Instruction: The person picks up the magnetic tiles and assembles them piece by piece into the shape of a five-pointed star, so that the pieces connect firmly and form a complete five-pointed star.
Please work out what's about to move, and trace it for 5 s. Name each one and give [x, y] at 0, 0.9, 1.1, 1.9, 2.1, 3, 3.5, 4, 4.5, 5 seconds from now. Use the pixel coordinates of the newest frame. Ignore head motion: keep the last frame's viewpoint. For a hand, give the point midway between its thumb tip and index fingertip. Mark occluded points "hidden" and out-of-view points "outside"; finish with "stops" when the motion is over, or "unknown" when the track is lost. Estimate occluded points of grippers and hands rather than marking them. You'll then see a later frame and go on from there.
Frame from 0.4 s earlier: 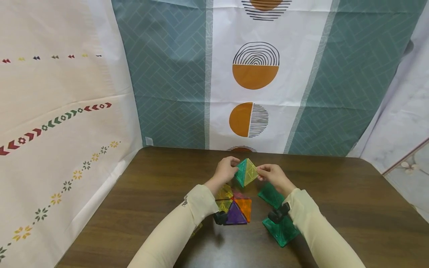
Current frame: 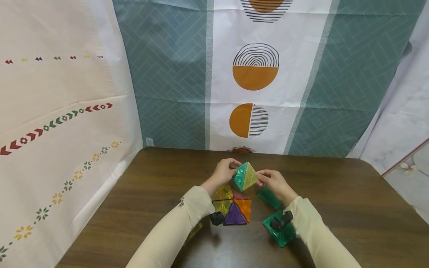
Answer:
green and yellow magnetic tile pair: [245, 176] [243, 184] [242, 186] [242, 190] [242, 190] [244, 188] stops
green magnetic tile pair: [269, 197] [269, 197] [269, 197] [269, 197] [269, 197] [269, 197] [269, 197] [285, 199] [289, 200] [291, 199]
left hand: [237, 168] [238, 175] [239, 176] [241, 181] [241, 179] [262, 184] [268, 192] [268, 196] [273, 194] [272, 191]
right hand: [255, 175] [252, 187] [252, 189] [248, 194] [248, 193] [271, 186] [280, 190] [285, 195] stops

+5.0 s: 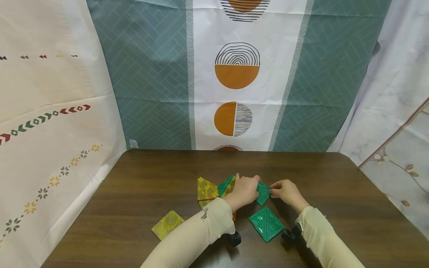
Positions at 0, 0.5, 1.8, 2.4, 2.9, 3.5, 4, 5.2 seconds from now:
green magnetic tile pair: [263, 193] [263, 191] [258, 183] [243, 194] [239, 200] [242, 205] [243, 209] [245, 205]
left hand: [257, 188] [258, 184] [245, 176] [232, 194] [235, 206] [238, 210] [240, 214] [240, 208]
right hand: [269, 191] [270, 190] [268, 180] [250, 188] [244, 192] [241, 195] [239, 196] [237, 196]

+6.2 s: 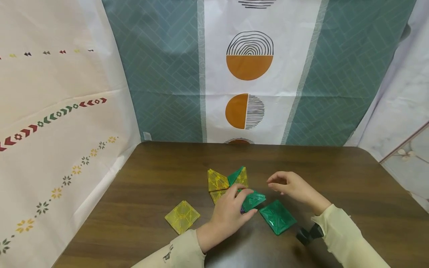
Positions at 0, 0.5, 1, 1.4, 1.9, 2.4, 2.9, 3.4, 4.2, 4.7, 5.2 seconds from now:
green magnetic tile pair: [278, 217] [278, 217] [277, 216] [277, 217] [278, 219] [279, 216] [275, 206] [262, 201] [241, 209] [234, 209] [231, 209]
left hand: [253, 202] [270, 218] [272, 224] [272, 226] [274, 227] [276, 225] [270, 217] [258, 212] [238, 218] [232, 219] [230, 217]
right hand: [267, 185] [276, 198] [281, 210] [282, 212] [283, 214] [287, 210] [285, 197] [272, 193] [251, 202] [242, 204] [240, 207]

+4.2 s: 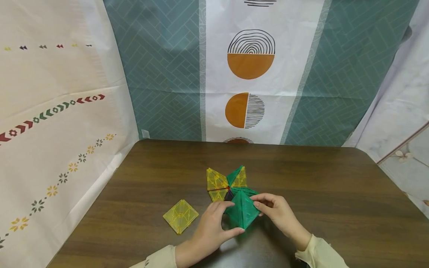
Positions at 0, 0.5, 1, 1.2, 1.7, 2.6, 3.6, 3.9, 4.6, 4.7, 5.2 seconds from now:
green magnetic tile pair: [243, 210] [235, 210] [232, 210] [231, 210] stops
left hand: [237, 218] [231, 219] [229, 217] [229, 217] [230, 217] [212, 203] [178, 213] [177, 218] [179, 219] [179, 219] [181, 215]
right hand: [250, 202] [242, 203] [239, 206] [238, 207] [236, 210] [231, 190] [192, 198] [188, 208] [185, 213] [185, 213] [190, 205]

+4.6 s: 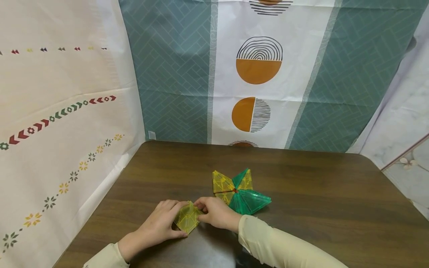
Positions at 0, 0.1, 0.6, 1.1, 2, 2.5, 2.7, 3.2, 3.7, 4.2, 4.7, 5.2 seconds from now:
yellow magnetic tile pair: [188, 217] [188, 217] [193, 212] [196, 203] [209, 195] [212, 194] [213, 195] [216, 199] [217, 201] stops
left hand: [186, 220] [186, 220] [189, 216] [194, 206] [196, 192] [200, 197] [201, 199] [204, 205] [206, 207] [209, 208] [209, 208] [201, 205]
right hand: [192, 214] [193, 213] [197, 206] [202, 193] [210, 183] [208, 181] [207, 181] [207, 188] [205, 192] [206, 195] [205, 198] [203, 195]

